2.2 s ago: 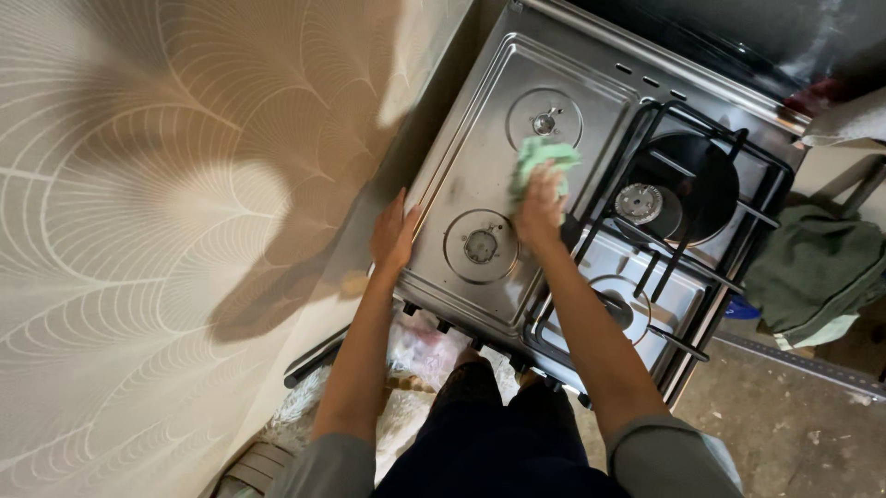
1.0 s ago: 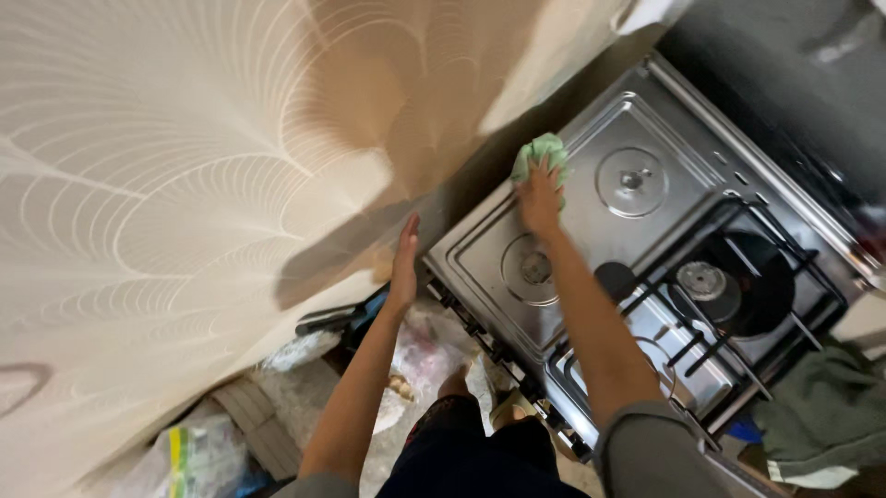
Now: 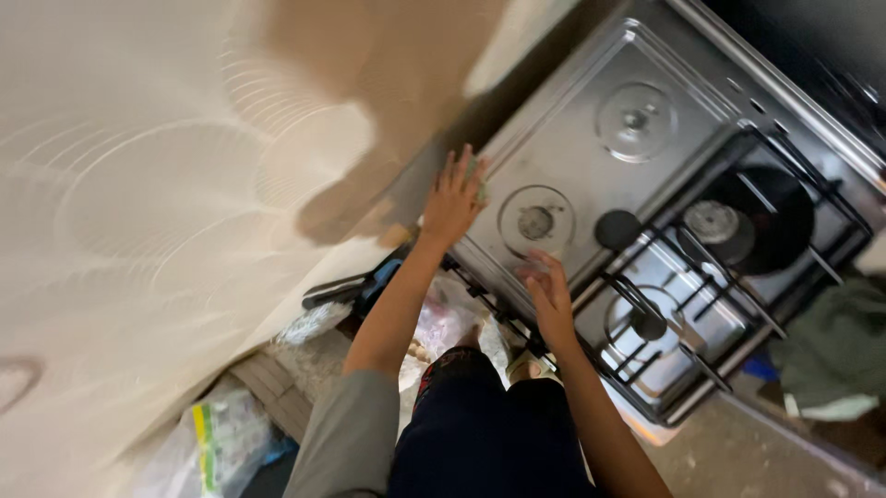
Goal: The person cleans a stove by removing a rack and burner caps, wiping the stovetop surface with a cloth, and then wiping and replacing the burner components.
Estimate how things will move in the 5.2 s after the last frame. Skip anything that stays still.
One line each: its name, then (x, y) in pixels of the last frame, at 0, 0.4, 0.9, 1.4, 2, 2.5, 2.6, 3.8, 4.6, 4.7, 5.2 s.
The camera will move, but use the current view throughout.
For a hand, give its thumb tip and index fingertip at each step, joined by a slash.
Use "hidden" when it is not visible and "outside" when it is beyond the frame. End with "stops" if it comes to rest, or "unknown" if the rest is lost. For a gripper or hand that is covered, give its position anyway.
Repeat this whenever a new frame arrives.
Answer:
light green cloth: (468, 185) (517, 143) (455, 230) (602, 265) (542, 317) (535, 248) (556, 301) (488, 239) (504, 283) (464, 242) (500, 344)
left hand: (487, 197)/(479, 156) (527, 160)/(527, 110) (467, 274)/(472, 234) (612, 271)/(613, 237) (542, 326)/(556, 318) (545, 282)/(550, 268) (551, 322)/(567, 315) (496, 244)/(505, 221) (499, 287)/(522, 287) (458, 253)/(484, 244) (500, 343)/(495, 338)
right hand: (527, 281)/(534, 252) (558, 292)/(563, 267) (644, 307)/(640, 294) (678, 364)/(677, 351) (668, 353)/(656, 347) (651, 348)/(637, 340) (653, 347)/(638, 339) (636, 344)/(621, 339) (660, 359)/(645, 353) (661, 360)/(646, 356) (637, 364)/(623, 364)

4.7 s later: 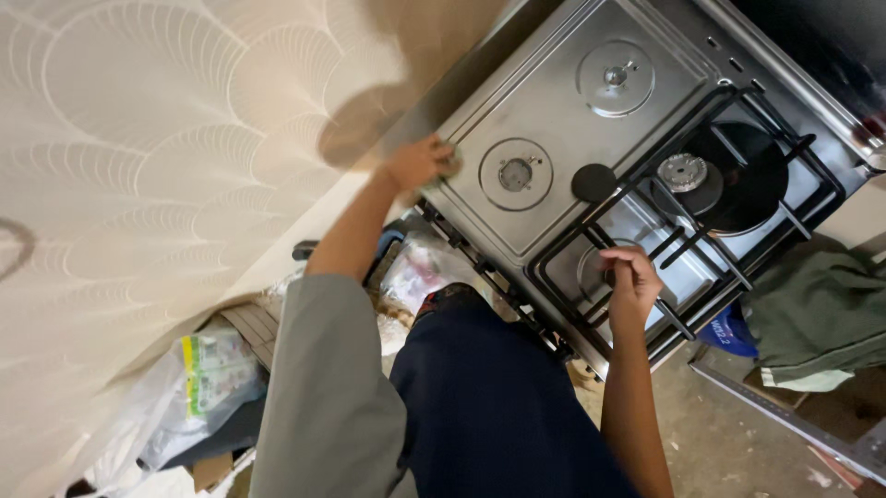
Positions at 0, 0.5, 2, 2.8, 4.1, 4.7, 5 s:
light green cloth: (442, 162) (472, 265) (402, 171) (658, 313) (752, 315) (743, 312) (732, 312)
small silver burner head: (682, 172) (682, 172) (682, 172) (659, 180) (680, 274) (676, 292) (669, 296)
left hand: (436, 173)/(461, 165) (471, 264)/(467, 259) (394, 168)/(384, 155) (660, 193)/(671, 160) (671, 272)/(705, 259) (667, 302)/(694, 283) (659, 300)/(688, 279)
right hand: (618, 260)/(604, 255) (596, 265)/(583, 265) (615, 291)/(601, 284) (703, 323)/(684, 290) (779, 332)/(791, 319) (735, 309)/(743, 300) (731, 306)/(745, 298)

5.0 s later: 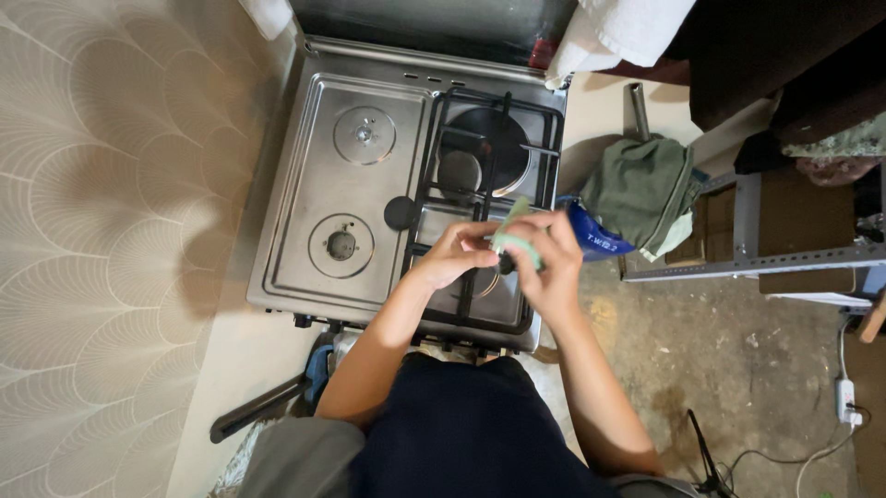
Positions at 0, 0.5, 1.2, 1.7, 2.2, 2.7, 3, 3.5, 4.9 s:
light green cloth: (518, 239) (558, 231) (568, 249) (568, 247) (555, 230) (559, 233) (564, 233) (571, 245) (557, 259)
small silver burner head: (503, 249) (404, 237) (376, 170) (364, 94) (369, 101) (374, 97) (355, 114) stops
large black burner cap: (458, 173) (458, 173) (458, 173) (458, 173) (458, 173) (458, 173) (458, 173) (472, 147) (362, 168)
left hand: (494, 258)/(509, 227) (343, 253)/(392, 219) (401, 189)/(372, 150) (383, 122)/(359, 76) (388, 129)/(371, 95) (390, 128)/(374, 95) (393, 127)/(369, 77) (497, 174)/(469, 124) (386, 175)/(361, 150)
right hand: (515, 235)/(517, 224) (552, 223)/(557, 216) (568, 237)/(570, 232) (570, 233)/(575, 230) (554, 215)/(559, 211) (558, 220)/(563, 215) (563, 221)/(568, 216) (572, 231)/(576, 228) (581, 242)/(578, 236)

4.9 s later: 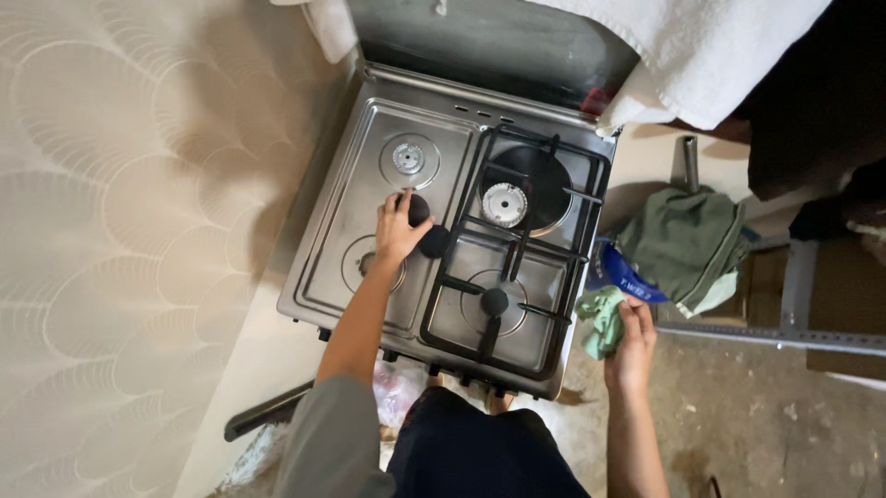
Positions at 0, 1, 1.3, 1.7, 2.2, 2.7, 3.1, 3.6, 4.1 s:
light green cloth: (601, 320) (616, 341) (606, 326) (545, 306) (549, 314) (542, 306) (551, 294) (561, 301) (553, 307)
large silver burner head: (504, 205) (509, 199) (522, 204) (502, 288) (529, 309) (528, 311) (525, 316) (496, 300) (525, 320)
left hand: (430, 216)/(408, 191) (510, 226)/(497, 180) (521, 238)/(516, 167) (435, 245)/(487, 217) (509, 273)/(548, 268) (514, 279)/(552, 274) (507, 288)/(539, 277) (463, 270)/(500, 260) (499, 288)/(532, 279)
right hand: (628, 304)/(624, 298) (646, 332)/(644, 321) (628, 318)/(626, 304) (538, 290)/(541, 272) (544, 318)/(552, 303) (529, 322)/(534, 308) (545, 304)/(549, 290) (551, 310)/(556, 289) (541, 302)/(553, 294)

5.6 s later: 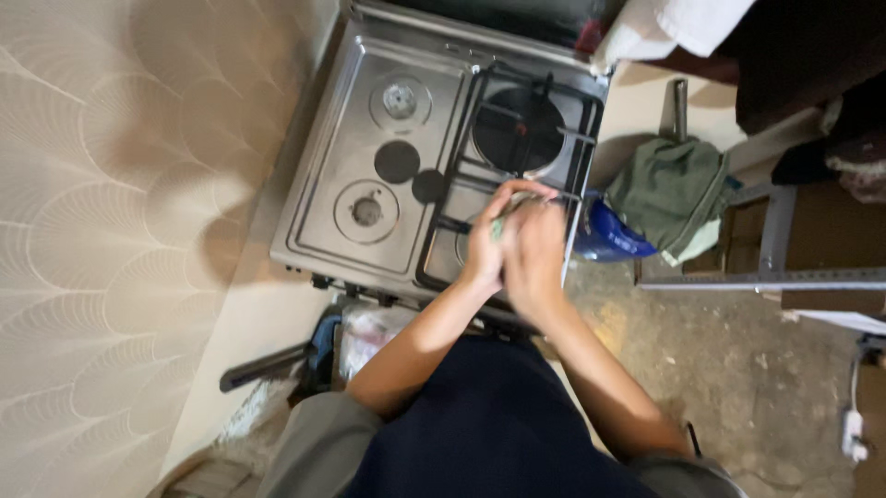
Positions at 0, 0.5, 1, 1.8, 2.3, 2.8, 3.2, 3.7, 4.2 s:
light green cloth: (509, 224) (504, 259) (497, 296) (431, 204) (418, 179) (411, 180) (394, 181) (387, 178) (422, 172)
large silver burner head: (514, 227) (488, 234) (457, 249) (383, 264) (345, 260) (339, 235) (326, 252) (319, 256) (367, 191)
left hand: (503, 197)/(533, 197) (465, 198)/(498, 193) (439, 220)/(462, 217) (365, 247)/(381, 236) (325, 246)/(338, 237) (329, 219)/(330, 215) (326, 236)/(320, 229) (312, 240)/(307, 237) (395, 211)/(362, 171)
right hand: (512, 240)/(518, 225) (500, 231)/(504, 220) (481, 276)/(478, 274) (442, 205)/(435, 181) (416, 203)/(412, 190) (419, 190)/(418, 172) (411, 180)/(387, 177) (403, 179)/(386, 180) (440, 176)/(425, 163)

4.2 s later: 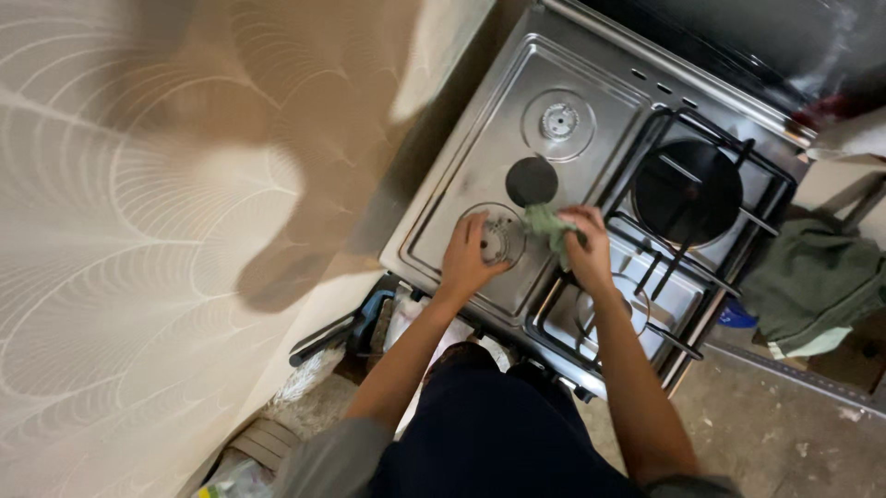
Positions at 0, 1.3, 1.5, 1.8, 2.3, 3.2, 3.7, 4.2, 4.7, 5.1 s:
light green cloth: (550, 230) (563, 249) (566, 252) (615, 253) (644, 285) (649, 331) (632, 320) (640, 318) (590, 328) (623, 314)
large black burner cap: (532, 181) (532, 181) (532, 181) (532, 187) (523, 190) (510, 184) (621, 319) (623, 342) (617, 333) (614, 337)
left hand: (507, 265)/(485, 213) (516, 262)/(489, 206) (526, 231)/(506, 184) (541, 199)/(515, 158) (534, 209)/(512, 155) (514, 178)/(491, 147) (610, 297)/(642, 266) (621, 303)/(668, 300) (605, 306)/(651, 299) (601, 298)/(647, 287)
right hand: (567, 239)/(556, 222) (578, 256)/(573, 239) (581, 260)/(575, 242) (632, 265)/(634, 248) (662, 300)/(666, 281) (675, 349)/(673, 326) (642, 301)/(635, 297) (631, 315)/(639, 313) (634, 301)/(643, 299) (629, 303)/(641, 290)

